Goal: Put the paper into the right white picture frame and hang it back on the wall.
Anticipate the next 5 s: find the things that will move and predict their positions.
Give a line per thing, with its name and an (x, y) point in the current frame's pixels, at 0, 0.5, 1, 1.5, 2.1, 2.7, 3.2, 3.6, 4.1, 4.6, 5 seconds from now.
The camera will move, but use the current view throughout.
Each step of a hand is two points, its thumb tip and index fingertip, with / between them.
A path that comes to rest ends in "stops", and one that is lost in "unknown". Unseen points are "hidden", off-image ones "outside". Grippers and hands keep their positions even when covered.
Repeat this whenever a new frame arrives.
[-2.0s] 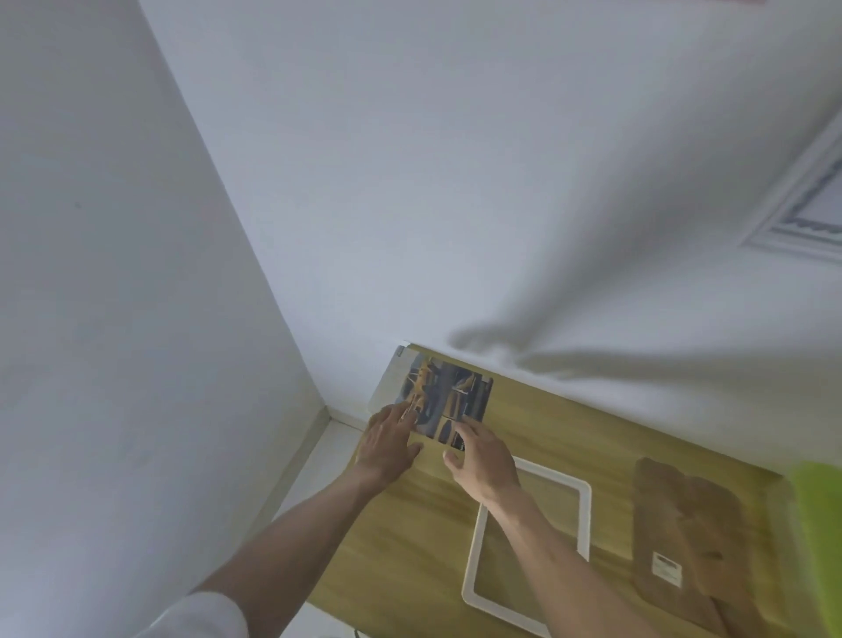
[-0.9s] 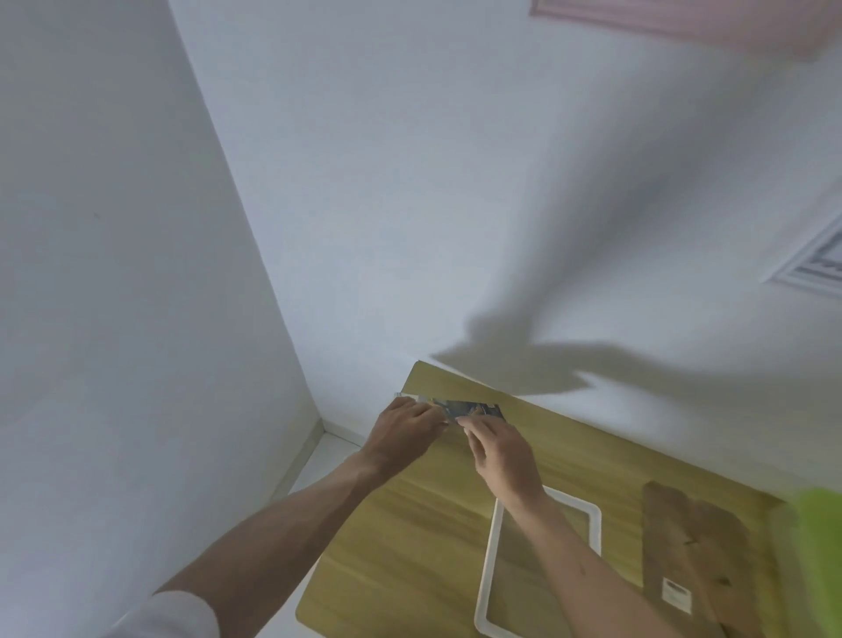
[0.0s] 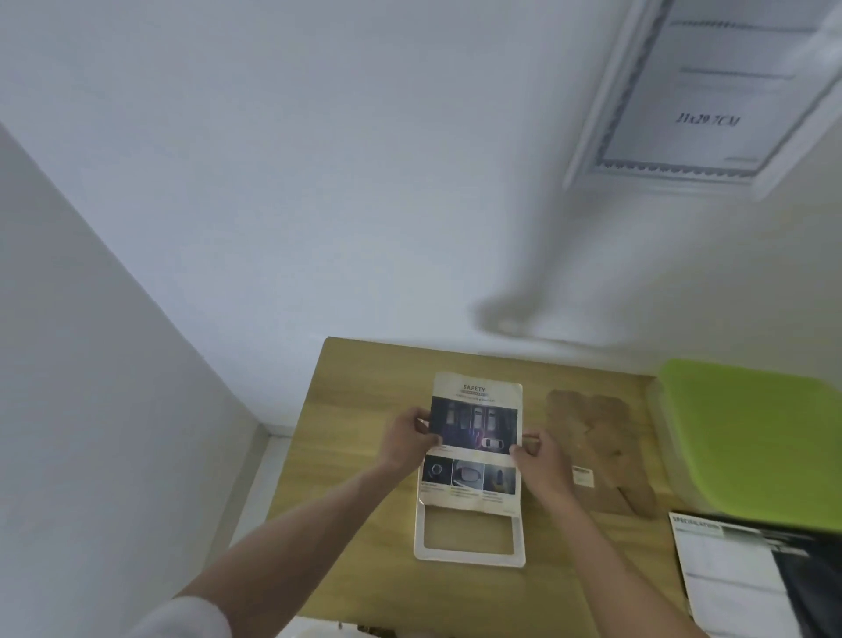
printed paper with yellow truck: (472, 442) (469, 489) (467, 491) (467, 491) (470, 486) (470, 486) (470, 486) hidden hidden hidden hidden
brown frame backing board: (599, 451) (599, 451) (599, 451) (599, 451) (593, 450) (565, 443) (471, 473) (467, 483) (465, 493) stops
left hand: (438, 439)/(434, 424) (443, 495)/(429, 445) (426, 470)/(426, 443) (425, 471)/(426, 443) (568, 470)/(553, 442) (538, 454)/(544, 442) (438, 518)/(439, 475) (425, 526)/(430, 484) (425, 517)/(414, 530) (429, 543)/(425, 445) (427, 538)/(447, 431)
right hand: (516, 445)/(520, 435) (508, 483)/(510, 449) (508, 491)/(510, 457) (509, 491)/(509, 458) (620, 482)/(642, 456) (611, 468)/(617, 450) (520, 520)/(528, 473) (514, 536)/(523, 488) (512, 547)/(515, 517) (507, 542)/(516, 457) (509, 543)/(495, 438)

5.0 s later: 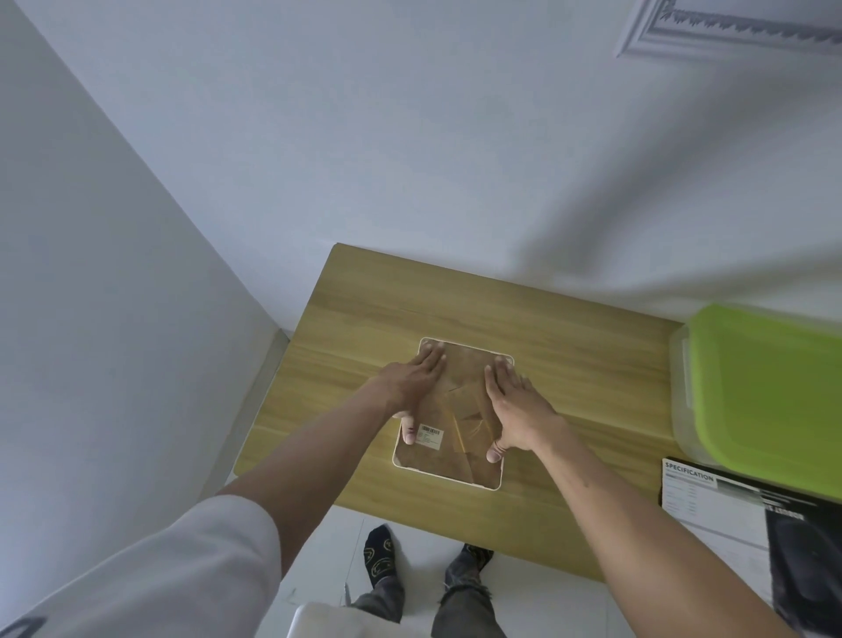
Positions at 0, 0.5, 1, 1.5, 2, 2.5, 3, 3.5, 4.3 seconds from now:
printed paper with yellow truck: hidden hidden hidden hidden (756, 392) outside outside hidden outside
white rounded picture frame: (455, 413) (455, 413) (462, 412) (525, 371) (762, 413) outside outside hidden outside
brown frame backing board: (455, 413) (455, 413) (461, 415) (531, 383) hidden hidden hidden hidden hidden
left hand: (408, 443)/(442, 348) (411, 441)/(434, 345) (432, 400)/(416, 364) (516, 365)/(535, 346) outside/(830, 397) outside unknown
right hand: (487, 459)/(491, 361) (488, 459)/(492, 363) (498, 420)/(502, 403) (571, 338)/(583, 321) outside outside unknown

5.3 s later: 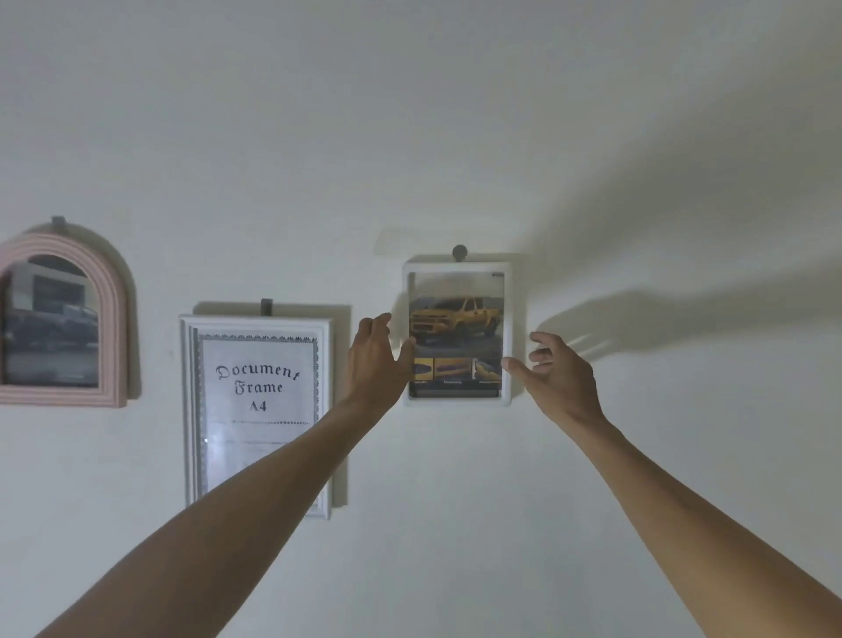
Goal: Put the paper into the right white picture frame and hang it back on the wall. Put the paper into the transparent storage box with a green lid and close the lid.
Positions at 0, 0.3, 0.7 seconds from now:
left hand: (409, 338)/(387, 316) (423, 470)/(406, 445) outside
right hand: (506, 358)/(531, 337) (502, 477)/(523, 452) outside

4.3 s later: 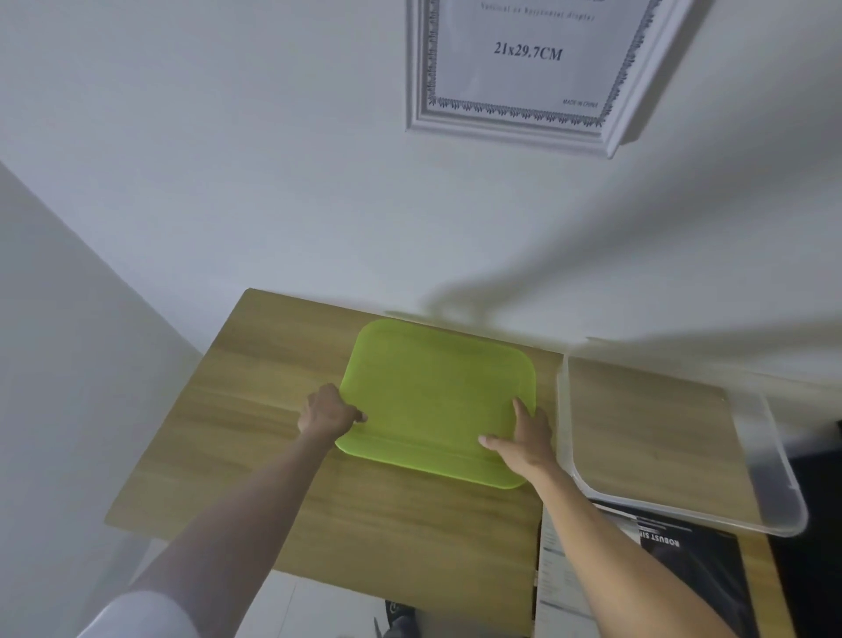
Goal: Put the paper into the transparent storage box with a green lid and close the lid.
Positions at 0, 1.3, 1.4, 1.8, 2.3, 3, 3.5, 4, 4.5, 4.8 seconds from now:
black and white car brochure: (645, 579) (645, 579) (640, 597) (637, 596) (648, 611) (659, 602) (694, 492) (670, 426) (654, 443) (646, 446)
left hand: (367, 419)/(341, 409) (590, 583)/(536, 544) (598, 590)/(541, 552) (592, 600)/(536, 554) (558, 603)/(569, 583) (546, 584)/(551, 557) (590, 471)/(593, 444) (598, 409)/(611, 392) (600, 427)/(607, 381) (619, 457)/(601, 412)
right hand: (479, 437)/(518, 396) (720, 605)/(748, 584) (721, 626)/(769, 612) outside/(769, 616) outside/(763, 607) outside/(793, 623) (816, 535)/(829, 499) (748, 444)/(762, 412) (718, 452)/(725, 425) (682, 461)/(679, 418)

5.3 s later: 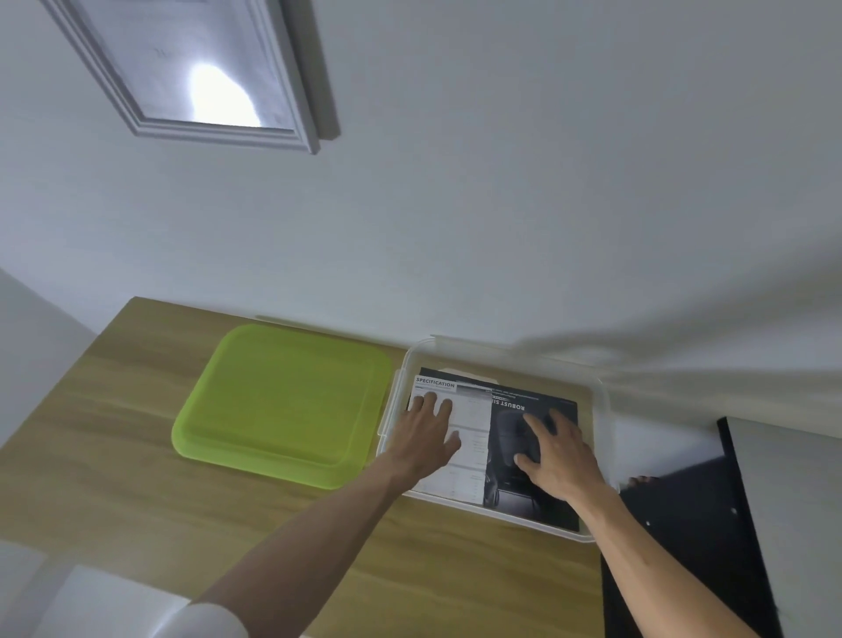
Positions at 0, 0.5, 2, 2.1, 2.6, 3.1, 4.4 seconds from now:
green plastic lid: (286, 405) (286, 405) (278, 386) (299, 391) (453, 434) (498, 431) (498, 443)
left hand: (456, 431)/(445, 402) (315, 388)/(300, 362) (202, 388)/(175, 353) (221, 394)/(194, 357) (382, 429)/(348, 379) (432, 428)/(389, 388) (405, 410)/(387, 407)
right hand: (515, 454)/(529, 411) (375, 397)/(391, 361) (317, 408)/(376, 382) (348, 416)/(396, 387) (522, 478)/(548, 449) (575, 468)/(598, 440) (567, 475)/(610, 447)

